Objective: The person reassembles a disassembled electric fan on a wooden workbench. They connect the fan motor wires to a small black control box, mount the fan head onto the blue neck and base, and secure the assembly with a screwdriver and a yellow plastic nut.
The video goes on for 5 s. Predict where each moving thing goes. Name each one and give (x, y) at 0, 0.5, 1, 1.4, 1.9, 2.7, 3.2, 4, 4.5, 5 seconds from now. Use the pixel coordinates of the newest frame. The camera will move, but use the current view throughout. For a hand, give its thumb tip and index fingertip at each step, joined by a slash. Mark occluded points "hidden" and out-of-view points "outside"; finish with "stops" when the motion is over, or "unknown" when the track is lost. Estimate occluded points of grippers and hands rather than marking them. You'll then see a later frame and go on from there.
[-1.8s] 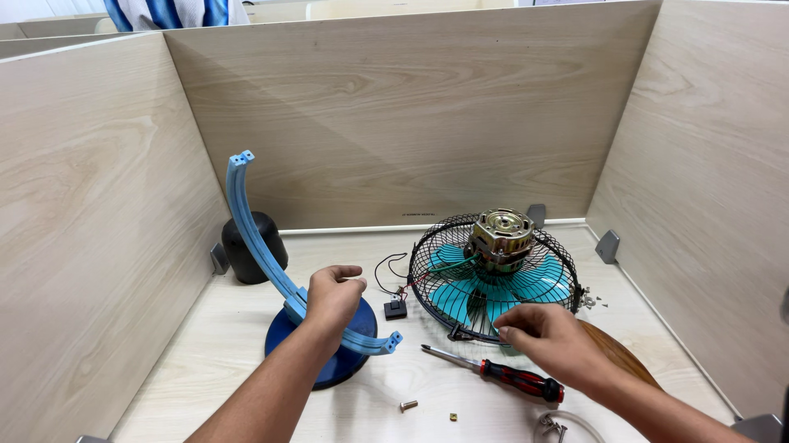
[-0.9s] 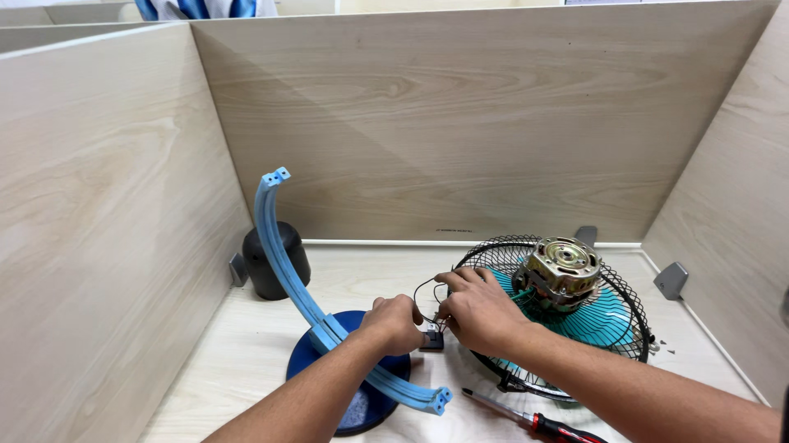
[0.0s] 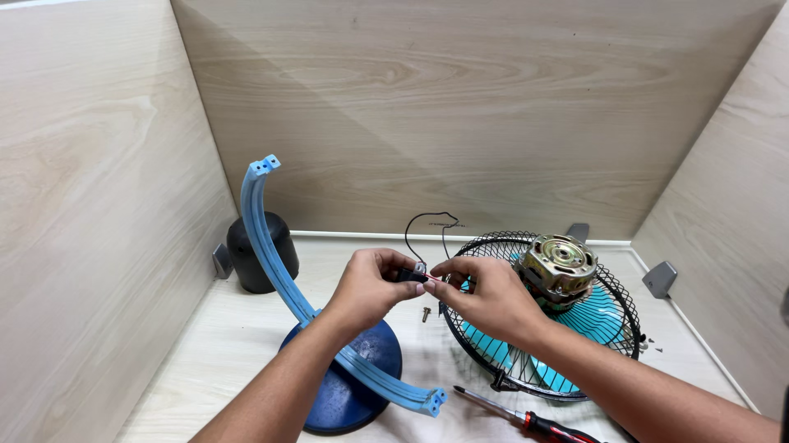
small black control box with wires: (412, 274) (400, 275) (402, 270) (407, 283) (415, 286) (411, 310) (403, 305) (402, 310) (402, 304) (411, 311)
left hand: (423, 287)/(419, 271) (416, 280)/(417, 268) (416, 271)/(410, 271) (423, 285)/(419, 281) (433, 288)/(427, 281) (421, 311)/(422, 296) (428, 309)/(428, 301) (424, 311)/(419, 323) (419, 299)/(420, 312) (423, 290)/(429, 301)
right hand: (433, 287)/(439, 278) (450, 269)/(445, 276) (442, 284)/(437, 302) (436, 282)/(448, 300) (451, 270)/(446, 273) (450, 306)/(439, 309) (432, 319)/(429, 324) (427, 332)/(434, 336) (438, 317)/(439, 328) (445, 297)/(443, 306)

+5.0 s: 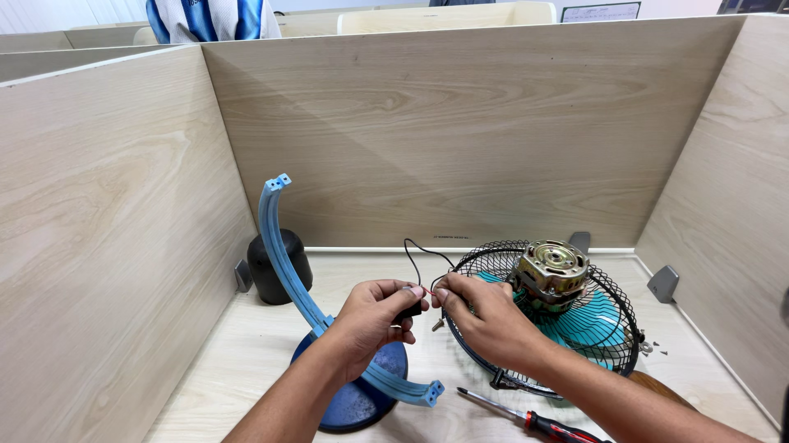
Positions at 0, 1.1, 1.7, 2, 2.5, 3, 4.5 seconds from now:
small black control box with wires: (409, 306) (416, 305) (424, 312) (430, 318) (424, 304) (420, 311) (418, 334)
left hand: (420, 288)/(427, 299) (414, 289)/(424, 290) (423, 290)/(443, 292) (432, 295)/(445, 304) (433, 297)/(433, 303) (436, 304)/(428, 314) (432, 314)/(434, 331)
right hand: (439, 293)/(439, 303) (433, 300)/(434, 303) (438, 302)/(439, 285) (444, 298)/(438, 292) (453, 283)/(451, 295) (453, 289)/(449, 295) (448, 319)/(443, 318)

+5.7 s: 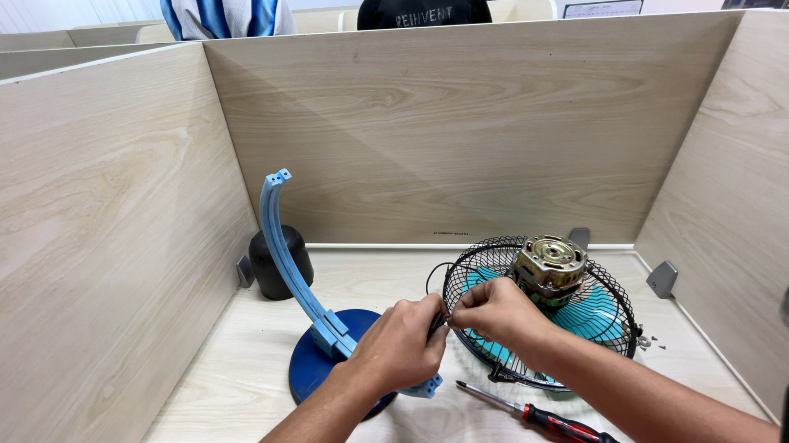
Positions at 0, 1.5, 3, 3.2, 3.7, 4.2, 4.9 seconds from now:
small black control box with wires: (436, 324) (438, 324) (447, 326) (456, 339) (456, 359) (454, 364) (453, 369)
left hand: (441, 334)/(435, 327) (453, 335)/(454, 325) (452, 343)/(457, 329) (448, 307)/(453, 333) (446, 342)/(446, 342) stops
right hand: (450, 319)/(453, 319) (460, 319)/(455, 320) (463, 320)/(468, 317) (460, 325)/(461, 317) (456, 346)/(453, 333) (454, 342)/(452, 332) (457, 346)/(455, 337)

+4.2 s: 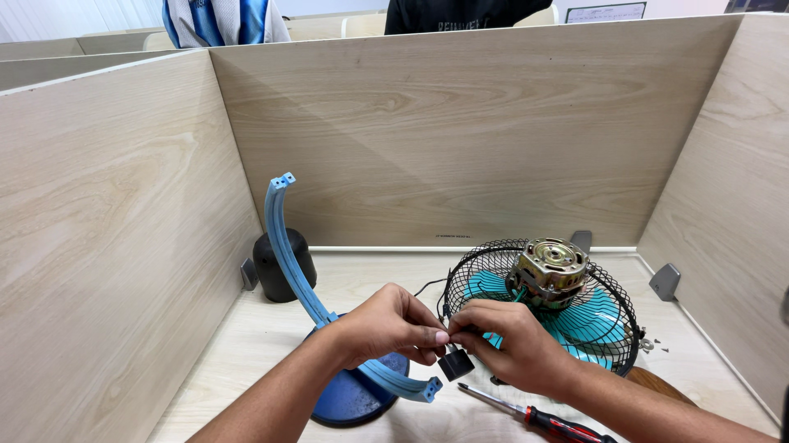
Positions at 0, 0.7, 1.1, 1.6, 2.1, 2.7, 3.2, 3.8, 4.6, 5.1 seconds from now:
small black control box with wires: (455, 364) (453, 370) (453, 363) (451, 352) (452, 349) (452, 344) (453, 347) (449, 346) (461, 327) (463, 337)
left hand: (446, 337)/(446, 340) (445, 343)/(447, 342) (444, 336)/(443, 341) (445, 331)/(440, 336) (452, 327)/(450, 329) (450, 325)/(427, 323) (439, 337)/(426, 340) (441, 334)/(424, 333) (457, 294)/(456, 322) (465, 312)/(456, 335)
right hand: (455, 343)/(452, 332) (457, 347)/(456, 337) (456, 339)/(454, 333) (458, 324)/(452, 324) (465, 319)/(462, 316) (451, 325)/(443, 314) (449, 325)/(451, 319) (448, 322)/(453, 322) (463, 291)/(470, 311) (457, 300)/(477, 315)

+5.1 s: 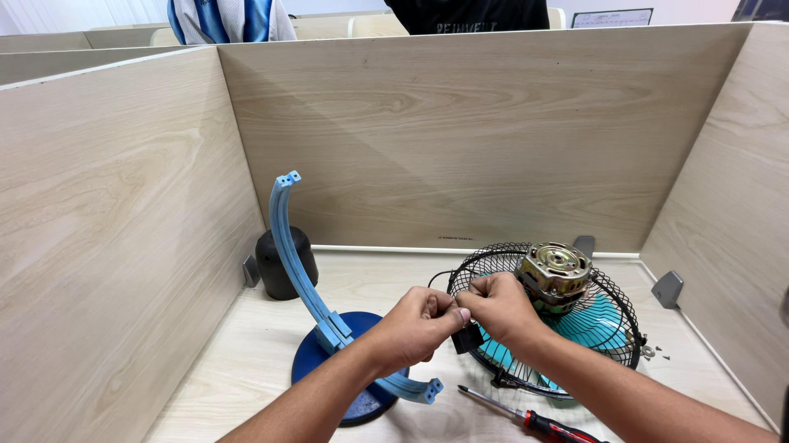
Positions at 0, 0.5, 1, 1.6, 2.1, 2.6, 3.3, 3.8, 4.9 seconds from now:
small black control box with wires: (466, 337) (461, 329) (460, 331) (463, 353) (461, 340) (458, 343) (465, 349) hidden hidden
left hand: (468, 312)/(459, 334) (460, 315)/(433, 329) (460, 311)/(455, 321) (466, 326)/(458, 333) (473, 309)/(464, 326) (472, 296)/(473, 329) (482, 314)/(470, 333) (471, 317)/(458, 335) (460, 325)/(454, 341)
right hand: (460, 300)/(480, 316) (455, 293)/(470, 325) (454, 290)/(460, 314) (466, 301)/(490, 316) (464, 297)/(488, 325) (463, 303)/(461, 323) (471, 309)/(486, 322) stops

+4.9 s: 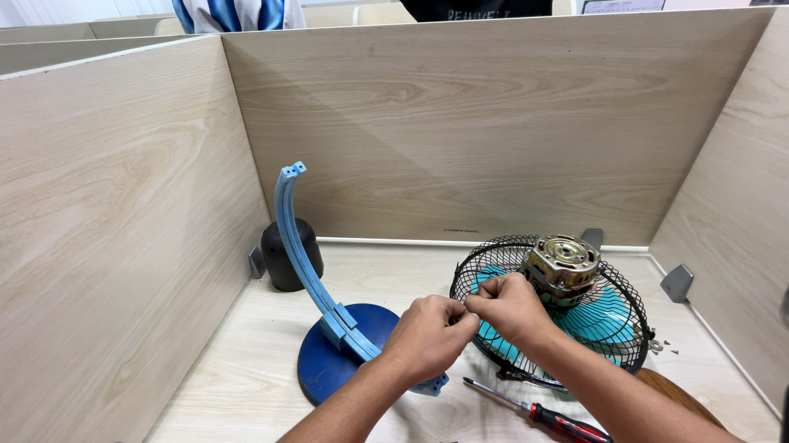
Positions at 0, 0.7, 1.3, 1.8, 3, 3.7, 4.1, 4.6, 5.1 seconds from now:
small black control box with wires: hidden (440, 323) (446, 348) (443, 370) (439, 362) stops
blue fan base with curved neck: (339, 325) (339, 325) (339, 325) (339, 325) (343, 336) (348, 344) stops
left hand: (468, 322)/(461, 338) (459, 314)/(451, 321) (451, 359)/(432, 301) (448, 353)/(433, 336) (406, 401)/(409, 375) (426, 422)/(429, 365) (418, 417)/(421, 367) (409, 394)/(405, 350) (436, 357)/(438, 326)
right hand: (471, 302)/(493, 316) (480, 284)/(484, 304) (461, 363)/(460, 344) (464, 379)/(460, 359) outside (640, 399)/(630, 397) (613, 367)/(594, 390) (609, 348)/(597, 377) (599, 337)/(598, 357)

